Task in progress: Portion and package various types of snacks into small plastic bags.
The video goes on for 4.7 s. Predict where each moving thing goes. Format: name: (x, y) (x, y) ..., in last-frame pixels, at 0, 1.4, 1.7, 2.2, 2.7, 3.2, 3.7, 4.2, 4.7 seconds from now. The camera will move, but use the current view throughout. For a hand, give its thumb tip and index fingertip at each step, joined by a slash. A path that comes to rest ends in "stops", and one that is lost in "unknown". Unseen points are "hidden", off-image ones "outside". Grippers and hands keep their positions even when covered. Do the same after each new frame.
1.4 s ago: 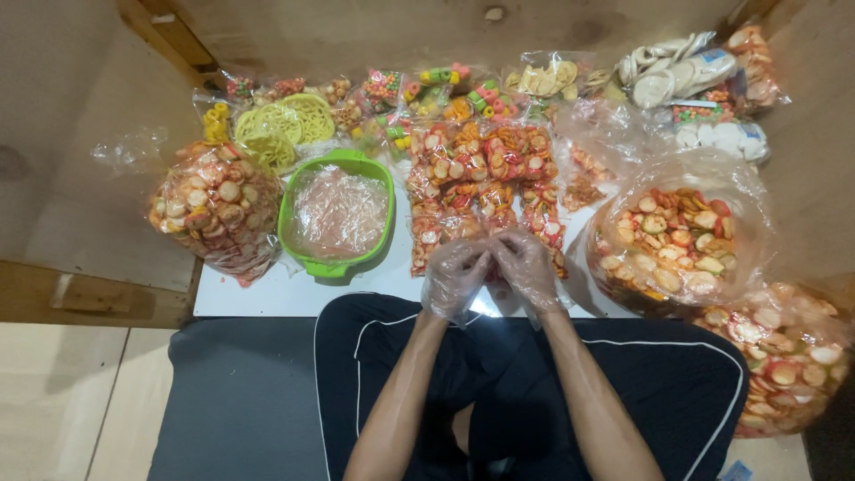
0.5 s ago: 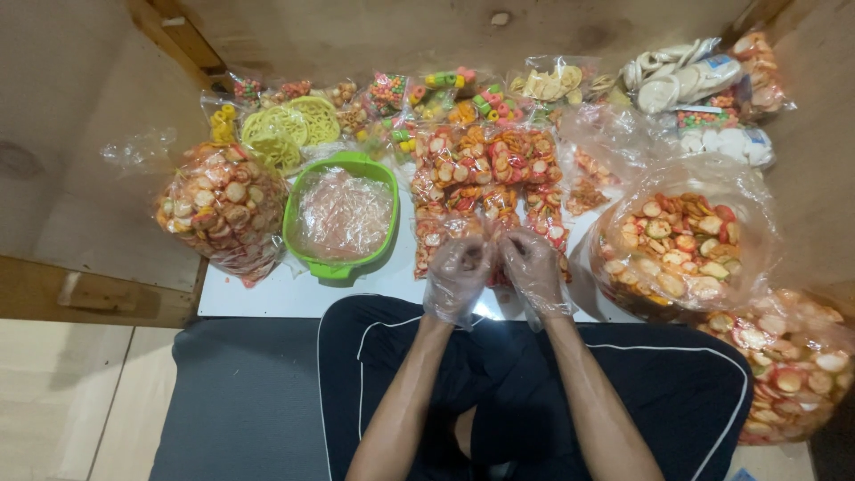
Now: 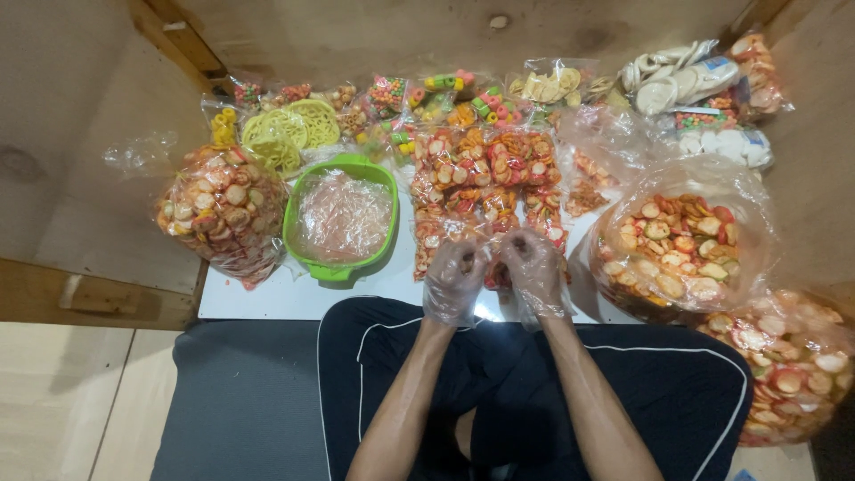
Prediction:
left hand: (486, 246)/(481, 252) (492, 259)/(489, 228) (509, 262)/(480, 231) (506, 254)/(480, 226) (510, 259)/(489, 227) (522, 268)/(498, 230) (545, 280)/(511, 251) (515, 266)/(518, 259) (523, 271)/(509, 249)
right hand: (496, 243)/(499, 239) (492, 251)/(496, 242) (497, 245)/(498, 238) (665, 224)/(664, 233) (644, 247)/(652, 245) (654, 236)/(655, 253) (630, 238)/(623, 225) (511, 266)/(513, 264) (511, 273)/(502, 273)

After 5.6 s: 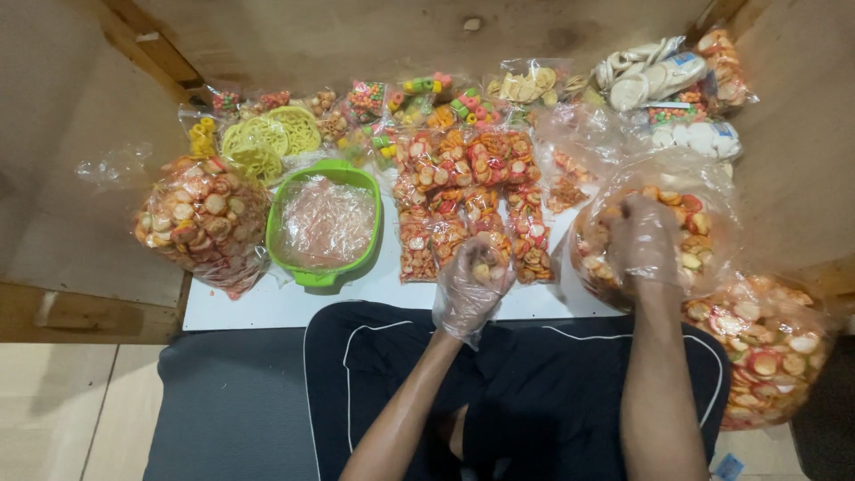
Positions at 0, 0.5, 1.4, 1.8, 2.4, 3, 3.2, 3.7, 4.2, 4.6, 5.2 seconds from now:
pinch of red-orange crackers: (615, 214) (558, 256) hidden hidden hidden hidden hidden hidden hidden hidden hidden
pinch of red-orange crackers: hidden hidden hidden hidden hidden hidden (642, 198) (508, 269) hidden hidden hidden
left hand: (514, 269)/(487, 240) (519, 274)/(493, 245) (506, 276)/(499, 248) (492, 255)/(487, 248) (525, 277)/(491, 250) (524, 273)/(493, 245) (523, 275)/(493, 244) (513, 265)/(502, 249) (505, 262)/(498, 255) (495, 260)/(481, 235) (520, 266)/(492, 249)
right hand: (619, 226)/(618, 232) (560, 253)/(563, 245) (496, 275)/(492, 268) (554, 237)/(542, 236) (593, 231)/(597, 224) (613, 220)/(608, 212) (645, 201)/(646, 189) (506, 268)/(501, 258) (621, 217)/(621, 240) (610, 242)/(611, 252) (562, 234)/(568, 219)

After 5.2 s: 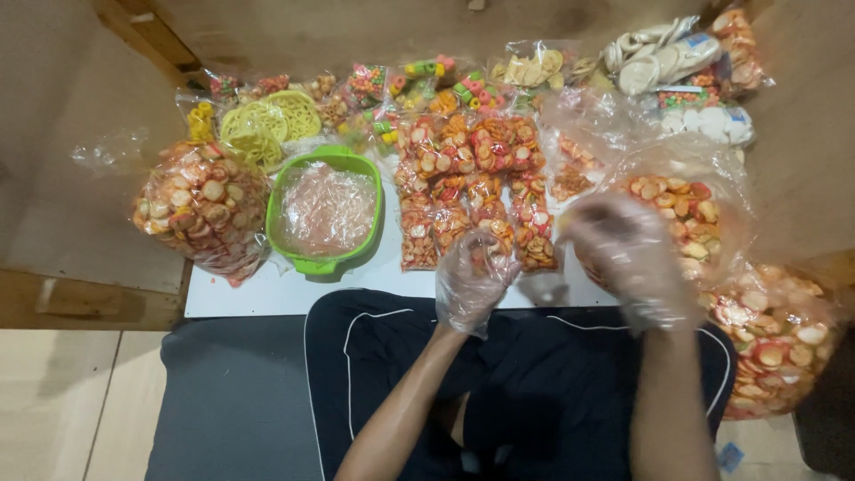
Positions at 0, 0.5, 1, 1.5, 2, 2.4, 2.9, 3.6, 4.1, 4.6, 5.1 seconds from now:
pinch of red-orange crackers: (565, 227) (502, 237) hidden hidden hidden hidden hidden hidden hidden hidden hidden
pinch of red-orange crackers: hidden hidden hidden hidden hidden (655, 195) (549, 232) hidden hidden hidden hidden
left hand: (521, 259)/(492, 242) (505, 267)/(492, 234) (506, 255)/(501, 233) (516, 258)/(493, 240) (501, 252)/(493, 234) (501, 259)/(483, 238) (531, 276)/(503, 249) (515, 262)/(492, 233) (514, 272)/(505, 257) (516, 271)/(499, 247) (524, 269)/(492, 239)
right hand: (564, 227)/(571, 211) (501, 251)/(512, 228) (499, 238)/(506, 243) (623, 194)/(619, 200) (665, 221)/(676, 204) (653, 193)/(645, 189) (543, 242)/(547, 239) (491, 264)/(494, 252) (645, 196)/(644, 186) (632, 204)/(636, 223) (577, 250)/(578, 235)

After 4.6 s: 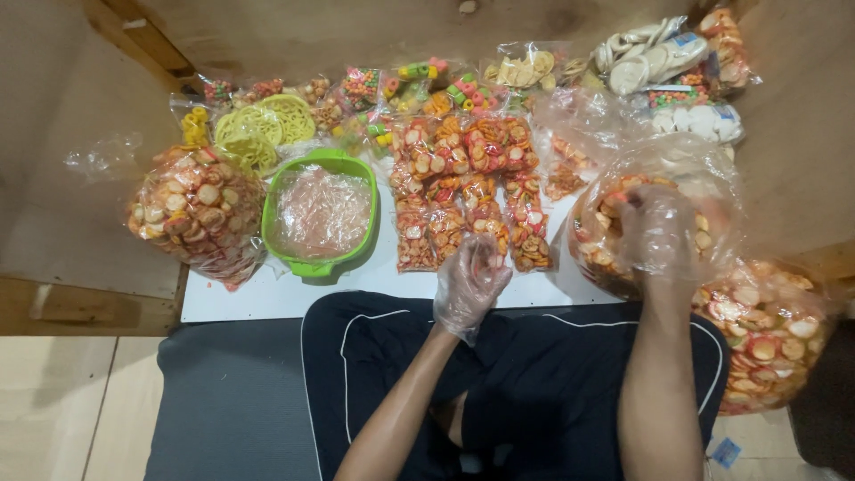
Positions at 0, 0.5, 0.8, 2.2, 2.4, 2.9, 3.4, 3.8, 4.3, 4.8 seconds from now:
pinch of red-orange crackers: hidden (571, 232) (497, 258) hidden hidden hidden hidden hidden hidden hidden
pinch of red-orange crackers: hidden hidden hidden hidden hidden (636, 190) (513, 236) hidden hidden hidden
left hand: (510, 267)/(493, 244) (517, 265)/(486, 236) (507, 261)/(493, 244) (512, 260)/(479, 230) (518, 258)/(486, 243) (513, 259)/(481, 230) (518, 260)/(490, 242) (504, 259)/(486, 241) (521, 265)/(500, 231) (525, 262)/(495, 230)
right hand: (624, 199)/(628, 218) (569, 245)/(570, 231) (498, 268)/(498, 260) (619, 227)/(623, 229) (629, 220)/(637, 231) (636, 197)/(651, 192) (513, 246)/(518, 220) (483, 266)/(484, 252) (499, 252)/(492, 250) (490, 263)/(485, 251)

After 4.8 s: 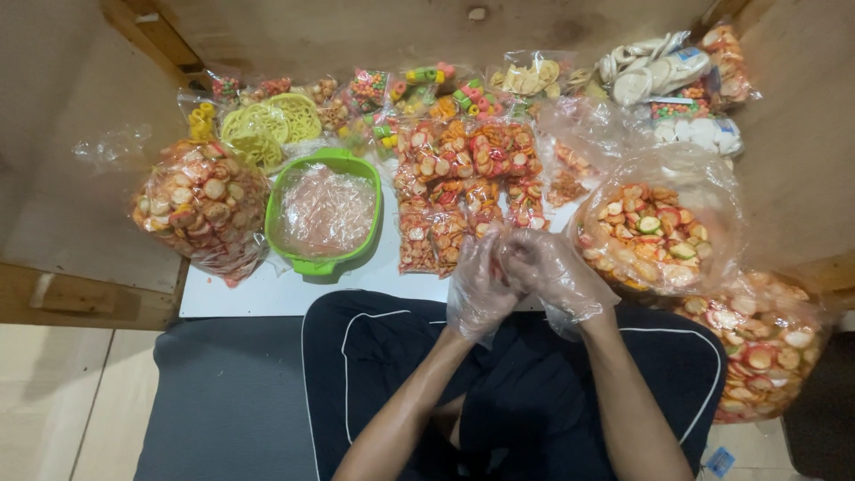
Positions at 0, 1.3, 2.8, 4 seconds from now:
small clear plastic bag: (498, 265) (488, 262) (474, 265) (490, 262)
left hand: (531, 266)/(503, 233) (521, 272)/(480, 224) (486, 255)/(481, 250) (523, 265)/(486, 236)
right hand: (497, 266)/(492, 254) (641, 205)/(644, 185) (643, 194)/(640, 214) (539, 233)/(537, 220)

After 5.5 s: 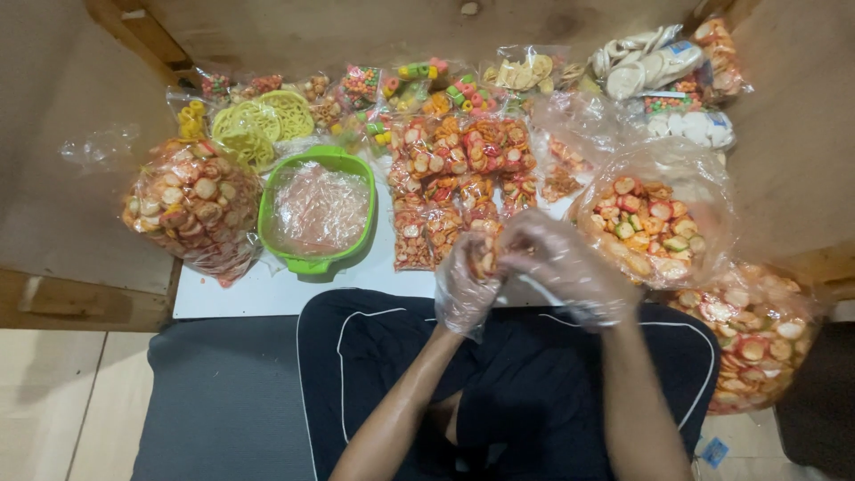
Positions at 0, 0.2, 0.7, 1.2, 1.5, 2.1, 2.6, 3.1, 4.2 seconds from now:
small clear plastic bag: (485, 259) (466, 255) (476, 263) (481, 265) (489, 266) (492, 264) (488, 255) (489, 263) (460, 260)
pinch of red-orange crackers: hidden hidden hidden (644, 206) (520, 236) (495, 254) hidden hidden hidden
left hand: (508, 258)/(487, 239) (492, 248)/(474, 236) (499, 257)/(494, 250) (512, 264)/(491, 246) (519, 265)/(485, 242) (504, 256)/(496, 247) (494, 252)/(487, 240) (517, 268)/(495, 240) (482, 248)/(471, 237)
right hand: (503, 256)/(508, 242) (619, 197)/(619, 195) (636, 222)/(661, 219) (641, 207)/(643, 193) (514, 246)/(523, 225) (495, 249)/(496, 238) (498, 254)/(498, 230) (485, 253)/(494, 227) (585, 253)/(588, 244)

